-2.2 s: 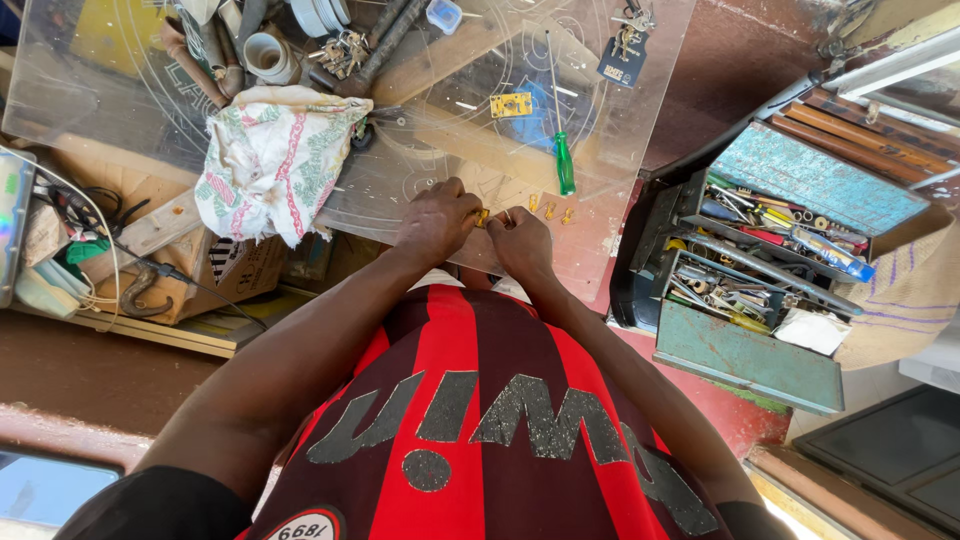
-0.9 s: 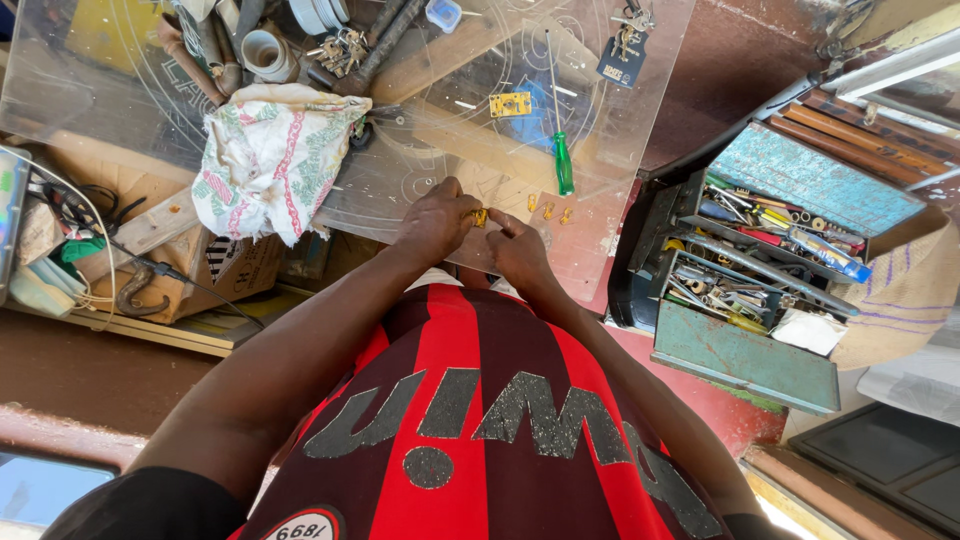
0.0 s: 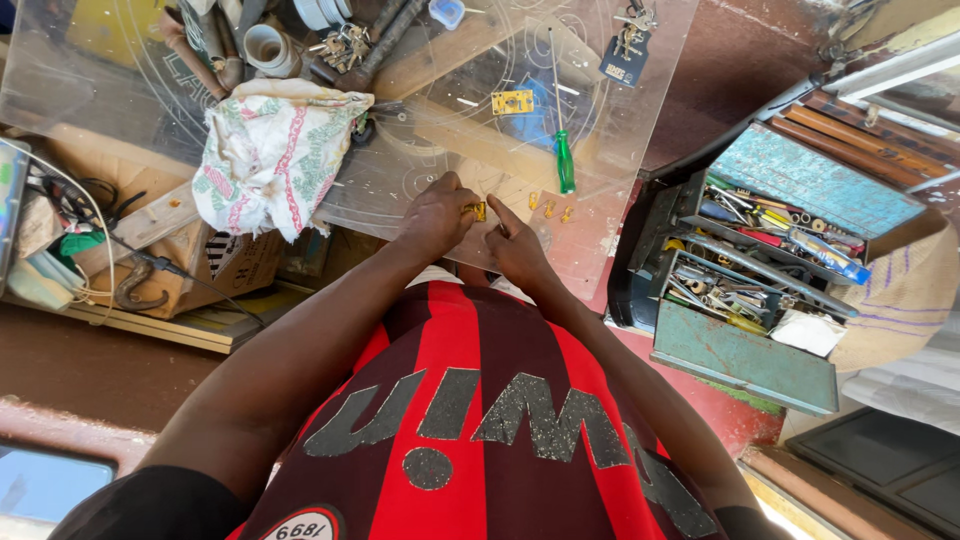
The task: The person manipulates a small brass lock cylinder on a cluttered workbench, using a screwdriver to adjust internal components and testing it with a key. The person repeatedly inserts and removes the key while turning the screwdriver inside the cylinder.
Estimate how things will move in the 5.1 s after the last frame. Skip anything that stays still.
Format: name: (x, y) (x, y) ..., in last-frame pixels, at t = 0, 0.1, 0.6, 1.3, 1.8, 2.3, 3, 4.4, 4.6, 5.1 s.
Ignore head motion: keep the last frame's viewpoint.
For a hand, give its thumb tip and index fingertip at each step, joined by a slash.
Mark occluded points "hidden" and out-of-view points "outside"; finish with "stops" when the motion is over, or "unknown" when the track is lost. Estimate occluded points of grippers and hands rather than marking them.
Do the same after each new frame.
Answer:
small silver key on a ring: hidden (506, 225) (498, 217) (500, 219) (503, 224) (495, 220) (491, 224) (488, 218) stops
right hand: (488, 236)/(490, 196) (493, 229)/(499, 201) (489, 228)/(488, 208) (493, 227)/(494, 203) (495, 233)/(505, 216) (500, 227)/(496, 219) (492, 231)/(490, 228) (488, 222)/(491, 220) stops

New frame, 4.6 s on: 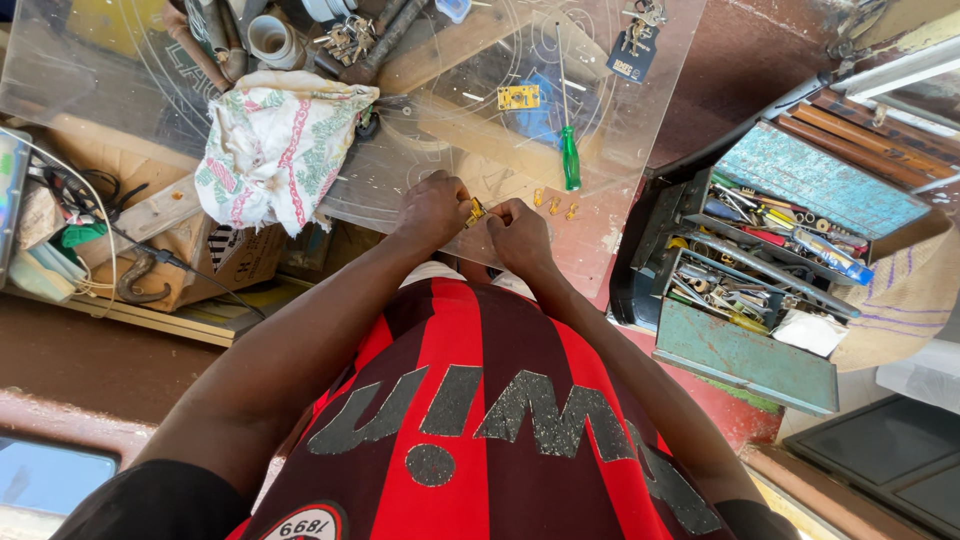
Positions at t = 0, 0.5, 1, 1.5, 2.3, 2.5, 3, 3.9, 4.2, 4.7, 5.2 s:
small silver key on a ring: (490, 214) (490, 215) (494, 218) (491, 218) hidden hidden hidden (556, 201) (546, 201) (546, 200) (530, 198)
left hand: (468, 205)/(463, 200) (469, 207)/(463, 202) (470, 206)/(464, 201) (471, 207)/(465, 204) (459, 202)/(469, 201) (460, 206)/(470, 201) (459, 203)/(468, 199) (450, 194)/(457, 186) (454, 194)/(460, 186) (455, 192)/(461, 185) (467, 191)/(471, 189)
right hand: (492, 218)/(496, 217) (491, 219)/(496, 217) (492, 220)/(496, 218) (492, 225)/(494, 224) (492, 220)/(498, 219) (492, 219)/(496, 217) (491, 219)/(494, 216) (544, 205)/(552, 189) (541, 207)/(541, 186) (541, 203)/(551, 186) (529, 203)/(538, 195)

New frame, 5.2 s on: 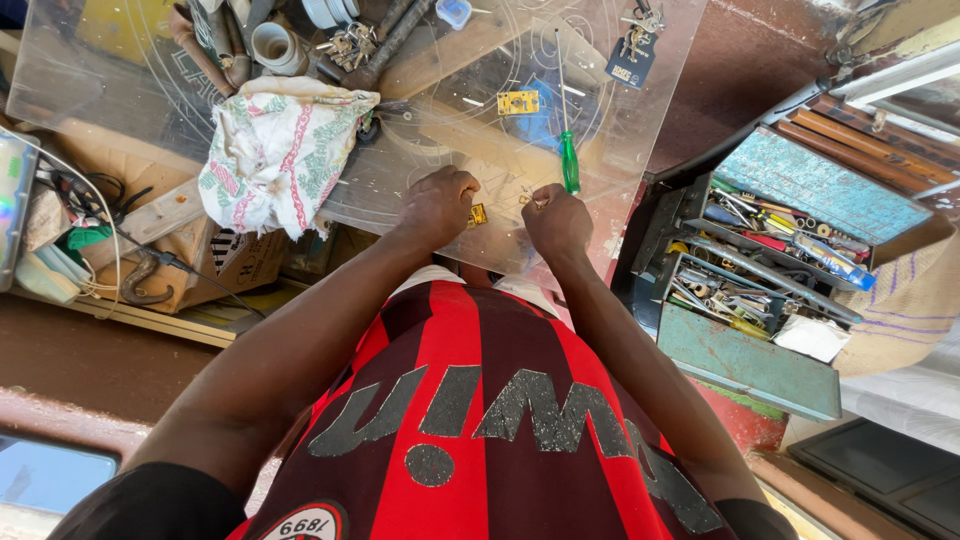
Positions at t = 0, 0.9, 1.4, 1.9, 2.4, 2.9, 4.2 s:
small silver key on a ring: (533, 201) (533, 202) (527, 206) (519, 205) (520, 211) (509, 213) (507, 210)
tiny brass lock lever: (532, 197) (527, 199) (520, 203) (504, 196) (477, 202) hidden (466, 207)
left hand: (470, 193)/(474, 191) (474, 193)/(476, 192) (475, 194)/(478, 191) (495, 206)/(500, 200) (475, 206)/(473, 204) (473, 211)/(473, 207) (478, 217)/(471, 202)
right hand: (532, 205)/(541, 198) (526, 205)/(540, 194) (525, 211)/(531, 199) (502, 204)/(512, 199) (499, 213)/(499, 214) (494, 213)/(501, 215) (491, 213)/(502, 210)

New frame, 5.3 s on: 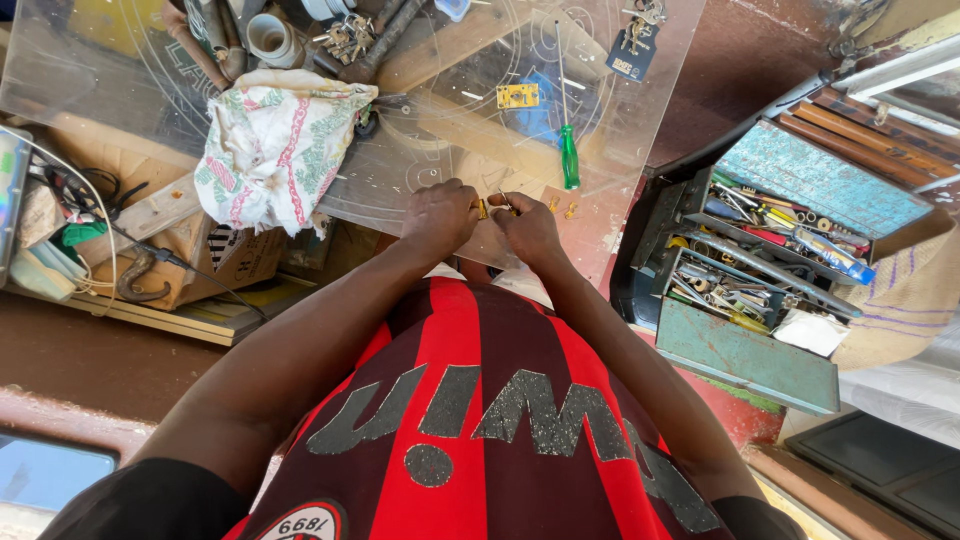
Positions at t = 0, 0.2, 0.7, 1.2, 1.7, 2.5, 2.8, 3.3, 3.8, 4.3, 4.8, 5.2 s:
left hand: (476, 209)/(469, 206) (478, 211)/(470, 205) (475, 209)/(470, 207) (474, 209)/(470, 207) (474, 212)/(469, 208) (472, 212)/(470, 207) (474, 212)/(469, 207) (472, 211)/(468, 209) (465, 212)/(468, 209) (466, 212)/(468, 209) (467, 234)/(466, 199) (466, 219)/(474, 207)

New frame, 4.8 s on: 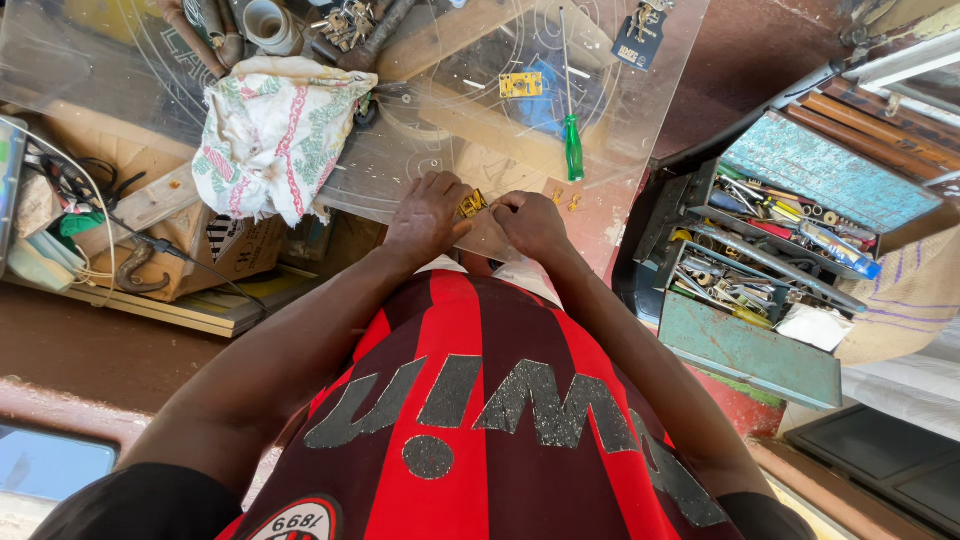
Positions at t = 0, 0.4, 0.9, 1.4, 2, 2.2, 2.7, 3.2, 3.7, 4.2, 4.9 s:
small brass lock body: (471, 202) (480, 200) (476, 197) (477, 197) (479, 196) (479, 195) (477, 191) (480, 175) (486, 160) stops
bunch of keys with black tag: (642, 31) (642, 31) (642, 31) (642, 31) (642, 31) (642, 31) (642, 31) (642, 31) (642, 31) (636, 38) (553, 128)
left hand: (469, 228)/(469, 192) (469, 212)/(477, 200) (463, 212)/(477, 204) (463, 214)/(480, 203) (463, 213)/(483, 200) (462, 213)/(482, 200) (466, 209)/(481, 200) (463, 180)/(477, 165) (471, 155)/(482, 143) (488, 140)/(495, 130) (527, 67)/(514, 123)
right hand: (498, 209)/(497, 209) (497, 211)/(498, 211) (496, 212)/(494, 212) (500, 206)/(501, 205) (498, 203)/(498, 202) (495, 200)/(501, 204) (492, 196)/(502, 199) (521, 156)/(531, 171) (648, 58)/(650, 62) (640, 5)/(671, 1) (559, 124)/(566, 110)

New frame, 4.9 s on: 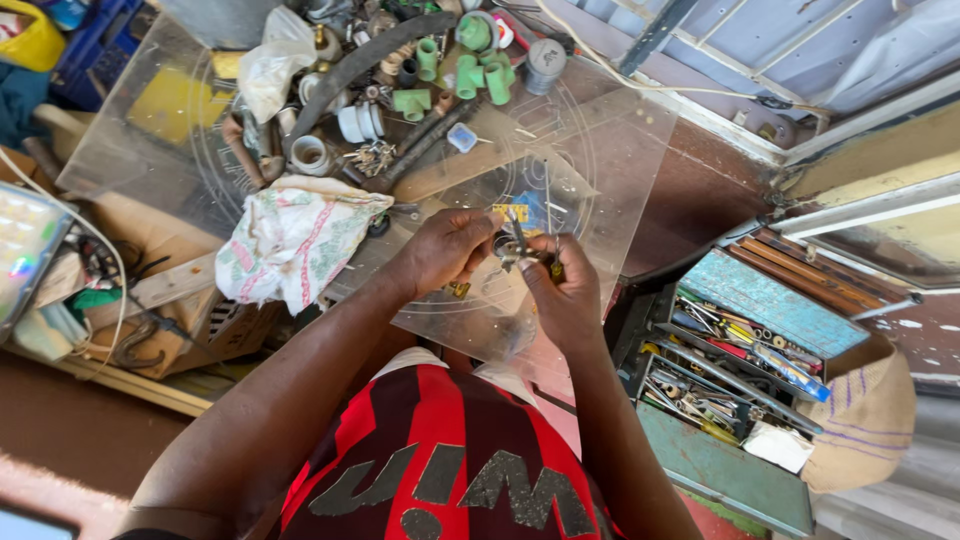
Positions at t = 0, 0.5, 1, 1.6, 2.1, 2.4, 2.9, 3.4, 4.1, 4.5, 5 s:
small brass lock body: (459, 288) hidden hidden (425, 290) (424, 287) (424, 283) (429, 282) (434, 284) stops
bunch of keys with black tag: (522, 255) (481, 311) (486, 304) (484, 331) (482, 336) (477, 337) (465, 333) (469, 330) (472, 328) (461, 333) (473, 311)
left hand: (498, 217)/(485, 256) (462, 288)/(435, 284) (442, 261)/(437, 291) (437, 301)/(404, 269) (431, 300)/(417, 272) (424, 293)/(424, 268) (423, 292)/(431, 264) (423, 295)/(437, 263) (427, 298)/(435, 261) (426, 298)/(436, 264) (431, 294)/(443, 266)
right hand: (522, 261)/(528, 251) (493, 314)/(485, 305) (472, 305)/(466, 307) (481, 306)/(477, 316) (480, 313)/(475, 322) (467, 316)/(471, 323) (446, 310)/(456, 315) (446, 309)/(458, 309) (444, 310)/(459, 310) (446, 300)/(450, 315) (444, 305)/(462, 295)

